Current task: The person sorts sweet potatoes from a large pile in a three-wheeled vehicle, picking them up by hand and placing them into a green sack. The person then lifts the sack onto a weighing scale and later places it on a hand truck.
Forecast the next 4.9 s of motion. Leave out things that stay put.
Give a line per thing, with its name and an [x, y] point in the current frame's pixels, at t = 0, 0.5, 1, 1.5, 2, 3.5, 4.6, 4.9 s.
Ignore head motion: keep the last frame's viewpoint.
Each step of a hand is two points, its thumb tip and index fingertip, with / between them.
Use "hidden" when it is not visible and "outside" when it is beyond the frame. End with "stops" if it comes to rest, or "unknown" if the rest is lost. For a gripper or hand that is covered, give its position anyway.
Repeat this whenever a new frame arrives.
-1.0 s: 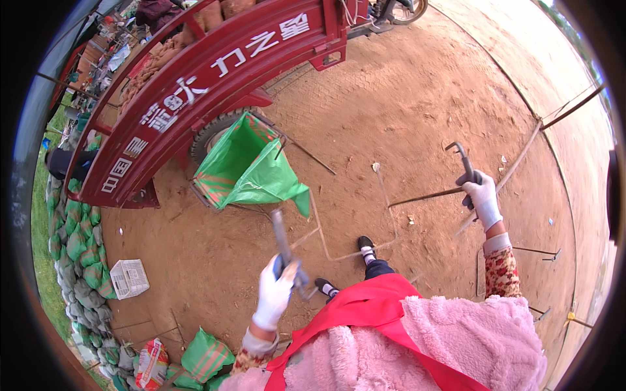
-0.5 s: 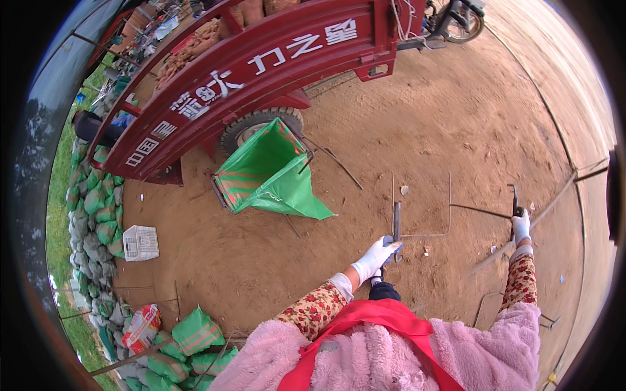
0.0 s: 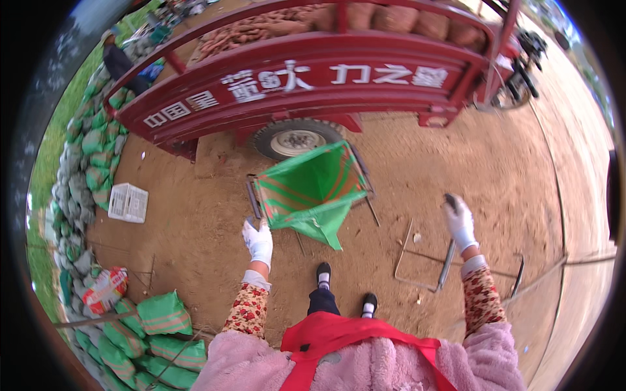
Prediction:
green sack on metal stand: [309, 189] [298, 191] [228, 222] [259, 189] stops
red tricycle side panel: [289, 80] [289, 80] [289, 80] [289, 80] [321, 70] [354, 72] [348, 72] [344, 70]
left hand: [262, 217]/[251, 216] [244, 203]/[248, 206] [176, 232]/[179, 230] [221, 143]/[212, 131] [346, 19]/outside [346, 19]/outside stops
right hand: [447, 205]/[449, 196] [356, 170]/[355, 165] [262, 212]/[260, 213] [368, 199]/[367, 200] [467, 115]/[475, 119] [506, 41]/[510, 38] [477, 94]/[479, 92] [463, 98]/[467, 100]

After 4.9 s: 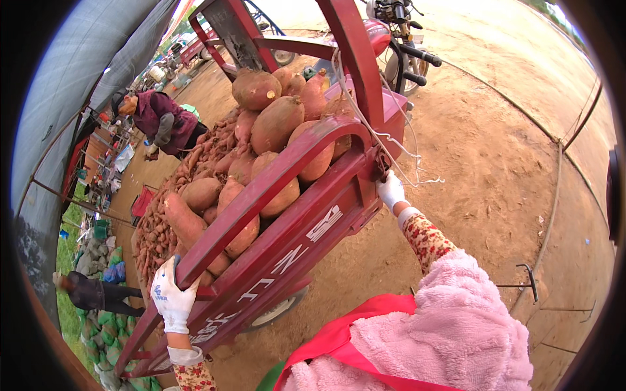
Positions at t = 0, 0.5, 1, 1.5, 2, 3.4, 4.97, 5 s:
red tricycle side panel: [249, 274] [243, 277] [239, 287] [225, 293] [214, 309] [283, 324] [260, 349] [262, 349]
left hand: [197, 278]/[173, 257] [195, 276]/[172, 255] [203, 272]/[179, 251] [205, 272]/[181, 247] [192, 333]/[170, 329] [209, 381]/[219, 377] [262, 386]/[268, 387] [265, 386]/[271, 387]
right hand: [377, 181]/[383, 176] [387, 183]/[395, 156] [423, 221]/[408, 207] [321, 238]/[299, 213] [295, 197]/[268, 172] [439, 311]/[438, 314] [389, 352]/[392, 345] [389, 353]/[393, 346]

